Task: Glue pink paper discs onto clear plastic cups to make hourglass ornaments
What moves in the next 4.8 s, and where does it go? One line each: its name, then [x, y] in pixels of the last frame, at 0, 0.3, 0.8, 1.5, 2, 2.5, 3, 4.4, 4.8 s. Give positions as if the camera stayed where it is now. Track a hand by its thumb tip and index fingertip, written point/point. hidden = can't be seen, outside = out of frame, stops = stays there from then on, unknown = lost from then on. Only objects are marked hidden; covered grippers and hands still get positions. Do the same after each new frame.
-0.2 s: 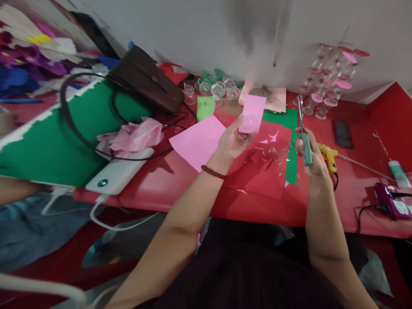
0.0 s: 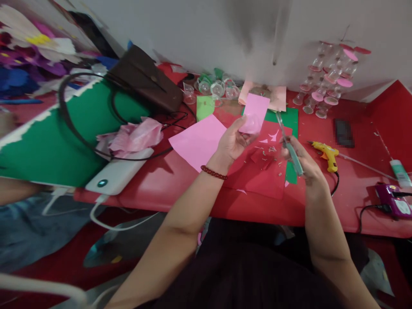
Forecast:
clear plastic cup with pink paper: [252, 123] [258, 126] [257, 127] [257, 128] [262, 136] [261, 137] [255, 136] [261, 133] [257, 131]
scissors with gray-green handles: [287, 142] [280, 146] [280, 146] [278, 147] [282, 147] [282, 148] [280, 148] [288, 139] [278, 145]
left hand: [246, 116]/[246, 117] [252, 119]/[250, 124] [254, 120]/[253, 126] [252, 121]/[251, 125] [264, 131]/[259, 137] [264, 134]/[260, 137] [259, 127]/[249, 129] [265, 132]/[263, 130] [258, 126]/[256, 127]
right hand: [277, 147]/[281, 143] [271, 153]/[273, 146] [273, 156]/[272, 147] [270, 157]/[268, 148] [273, 152]/[274, 147] [273, 156]/[272, 151] [269, 152]/[271, 149] [274, 139]/[280, 138] [272, 148]/[270, 149]

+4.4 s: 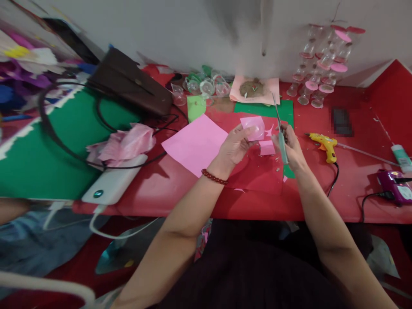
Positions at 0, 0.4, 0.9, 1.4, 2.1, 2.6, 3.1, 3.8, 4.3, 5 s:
clear plastic cup with pink paper: [254, 129] [250, 127] [249, 128] [248, 128] [247, 128] [258, 134] [262, 136] [250, 126] [248, 124] [248, 124]
scissors with gray-green handles: [281, 133] [271, 140] [271, 142] [272, 142] [275, 141] [286, 135] [283, 134] [271, 139] stops
left hand: [258, 127]/[255, 125] [250, 122]/[248, 123] [250, 124]/[250, 125] [250, 126]/[249, 127] [249, 130]/[248, 129] [261, 138]/[259, 134] [269, 143]/[267, 132] [253, 124]/[249, 124] [250, 120]/[246, 121] [250, 119]/[246, 121]
right hand: [267, 134]/[275, 132] [264, 144]/[265, 145] [264, 145]/[266, 145] [263, 148]/[265, 146] [266, 149]/[266, 146] [268, 138]/[276, 132] [266, 138]/[275, 132] [263, 143]/[266, 144] [260, 145]/[265, 145] [259, 145]/[266, 146]

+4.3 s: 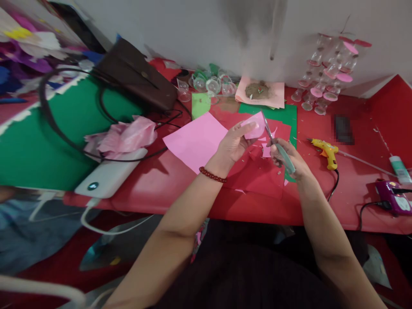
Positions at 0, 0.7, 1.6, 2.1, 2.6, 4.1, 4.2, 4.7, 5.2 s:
clear plastic cup with pink paper: [254, 126] [254, 126] [252, 127] [252, 126] [258, 130] [255, 133] [257, 136] [268, 142] [263, 130]
scissors with gray-green handles: [275, 143] [274, 144] [279, 146] [280, 146] [280, 144] [285, 142] [289, 136] stops
left hand: [257, 122]/[252, 123] [257, 121]/[252, 123] [255, 125]/[252, 124] [251, 121]/[248, 119] [260, 128]/[259, 126] [258, 138]/[256, 132] [262, 141]/[260, 134] [265, 133]/[269, 136] [271, 135]/[269, 134]
right hand: [265, 147]/[269, 148] [264, 147]/[269, 149] [267, 153]/[271, 151] [269, 151]/[271, 150] [271, 149]/[273, 148] [274, 147]/[278, 146] [276, 140]/[280, 140] [271, 143]/[282, 137] [275, 135]/[282, 137]

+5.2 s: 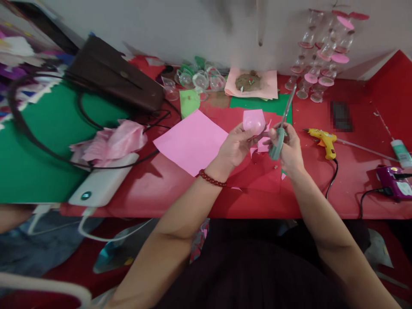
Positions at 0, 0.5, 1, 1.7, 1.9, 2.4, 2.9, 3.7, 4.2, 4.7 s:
clear plastic cup with pink paper: [254, 123] [248, 115] [248, 116] [246, 116] [245, 116] [242, 116] [239, 116] [247, 119] [245, 119] [241, 117]
scissors with gray-green handles: [281, 129] [271, 135] [268, 134] [268, 136] [267, 136] [269, 137] stops
left hand: [261, 128]/[261, 127] [246, 118]/[248, 116] [248, 119]/[250, 119] [244, 116]/[247, 115] [242, 114]/[245, 116] [239, 115]/[240, 115] [238, 115]/[237, 117] [246, 121]/[247, 122] [242, 119]/[243, 120] [238, 117]/[239, 115]
right hand: [266, 128]/[275, 128] [259, 137]/[264, 136] [259, 138]/[260, 139] [255, 141]/[262, 141] [255, 142]/[261, 142] [257, 144]/[261, 143] [258, 148]/[262, 143] [264, 143]/[265, 141] [260, 145]/[263, 143] [259, 149]/[261, 143]

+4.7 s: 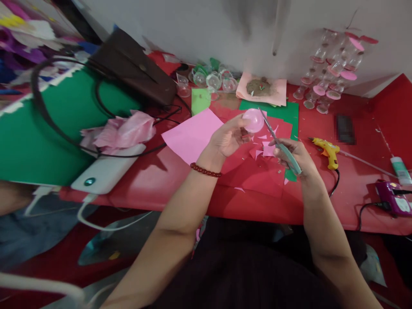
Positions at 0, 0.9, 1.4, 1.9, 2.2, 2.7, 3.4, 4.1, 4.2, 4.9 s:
clear plastic cup with pink paper: [253, 121] [258, 127] [256, 127] [253, 125] [252, 123] [257, 128] [256, 129] [254, 134] [254, 135] [258, 128]
scissors with gray-green handles: [279, 143] [281, 143] [281, 144] [281, 145] [280, 144] [280, 143] [280, 144] [284, 148] [285, 149] [289, 143]
left hand: [251, 121]/[251, 119] [256, 130]/[258, 126] [254, 129]/[256, 125] [251, 128]/[252, 123] [251, 126]/[251, 123] [255, 132]/[258, 129] [256, 131]/[255, 130] [254, 136]/[257, 134] [253, 137]/[256, 136] [264, 138]/[266, 121]
right hand: [268, 153]/[269, 147] [275, 149]/[273, 148] [270, 153]/[271, 148] [270, 154]/[269, 148] [269, 153]/[271, 147] [271, 152]/[273, 148] [270, 155]/[271, 149] [275, 159]/[274, 155] [276, 161]/[276, 156] [291, 150]/[290, 145]

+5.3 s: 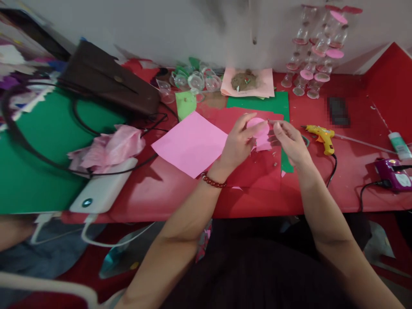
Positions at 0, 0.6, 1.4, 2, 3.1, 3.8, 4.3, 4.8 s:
clear plastic cup with pink paper: [257, 129] [261, 134] [260, 133] [253, 127] [257, 129] [252, 128] [249, 127] [245, 125]
scissors with gray-green handles: [300, 139] [300, 139] [300, 139] [300, 139] [300, 139] [300, 139] [285, 135] [282, 129]
left hand: [255, 137]/[266, 124] [253, 121]/[260, 125] [250, 116]/[261, 126] [257, 126]/[257, 119] [261, 136]/[258, 122] [254, 128]/[256, 124] [249, 127]/[250, 121] [245, 123]/[245, 118]
right hand: [270, 122]/[266, 126] [259, 136]/[258, 128] [263, 129]/[259, 129] [275, 115]/[267, 134] [259, 132]/[263, 139] [267, 132]/[269, 138] [289, 144]/[290, 132] [285, 140]/[284, 123]

